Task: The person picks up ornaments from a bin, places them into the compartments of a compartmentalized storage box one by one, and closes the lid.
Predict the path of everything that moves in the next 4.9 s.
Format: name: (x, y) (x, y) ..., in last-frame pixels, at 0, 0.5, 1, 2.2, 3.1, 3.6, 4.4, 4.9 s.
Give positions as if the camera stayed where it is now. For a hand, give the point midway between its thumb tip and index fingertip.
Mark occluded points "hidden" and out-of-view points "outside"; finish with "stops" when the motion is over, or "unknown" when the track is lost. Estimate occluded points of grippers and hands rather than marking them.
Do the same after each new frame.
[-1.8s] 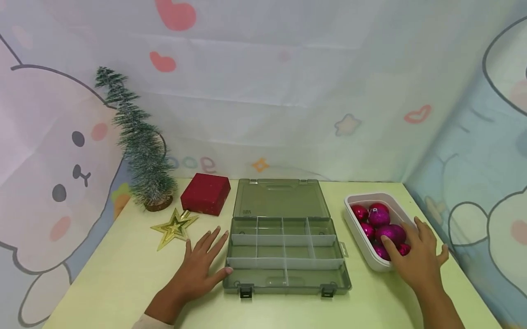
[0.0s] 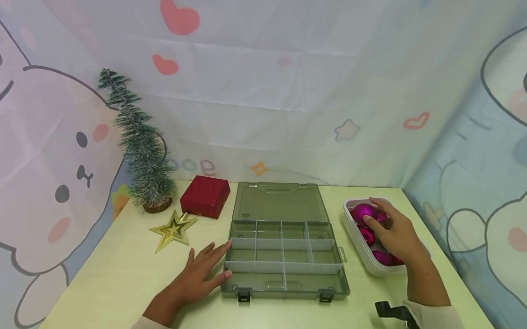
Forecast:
matte magenta ball ornament: (365, 214) (345, 214) (326, 217) (282, 216) (253, 218) (245, 224) (244, 229) (243, 229)
right hand: (358, 206) (337, 211) (319, 213) (279, 213) (252, 214) (244, 220) stops

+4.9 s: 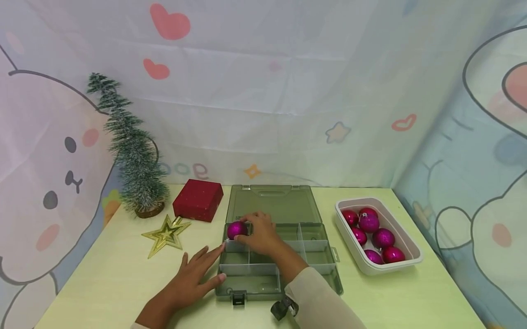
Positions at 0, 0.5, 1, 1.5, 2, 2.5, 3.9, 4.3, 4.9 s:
right hand: (237, 225) (237, 225) (249, 218) (276, 213) (303, 213) (331, 214) (359, 217) stops

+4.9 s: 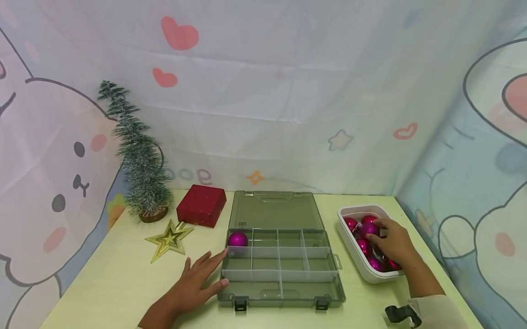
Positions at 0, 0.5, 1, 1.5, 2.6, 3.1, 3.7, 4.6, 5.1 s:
matte magenta ball ornament: (371, 230) (369, 226) (357, 216) (333, 213) (289, 219) (275, 222) (267, 230) (266, 236) (265, 237)
right hand: (362, 226) (361, 221) (351, 212) (329, 209) (287, 216) (273, 218) (265, 227) (263, 232) (263, 233)

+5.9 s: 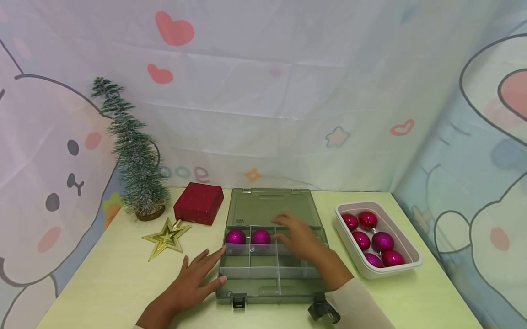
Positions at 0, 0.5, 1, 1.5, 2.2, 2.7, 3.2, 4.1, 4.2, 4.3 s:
right hand: (271, 225) (293, 222) (314, 220) (340, 219) (365, 227) (370, 229) (369, 232) (371, 228) stops

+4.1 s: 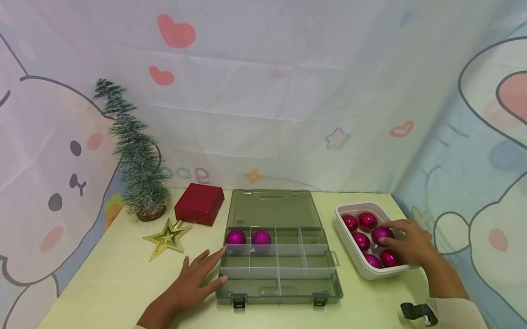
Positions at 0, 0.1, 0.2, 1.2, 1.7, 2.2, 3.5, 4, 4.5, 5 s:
matte magenta ball ornament: (382, 236) (382, 234) (383, 233) (363, 218) (348, 215) (327, 217) (295, 226) (289, 231) (289, 236) (285, 240)
right hand: (371, 229) (373, 227) (373, 226) (358, 211) (346, 209) (326, 210) (293, 220) (289, 225) (287, 229) (286, 231)

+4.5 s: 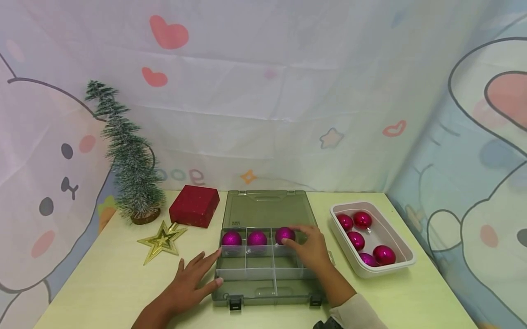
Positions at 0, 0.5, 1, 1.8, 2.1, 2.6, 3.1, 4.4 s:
right hand: (283, 230) (282, 231) (283, 230) (303, 223) (313, 220) (339, 224) (354, 230) (357, 245)

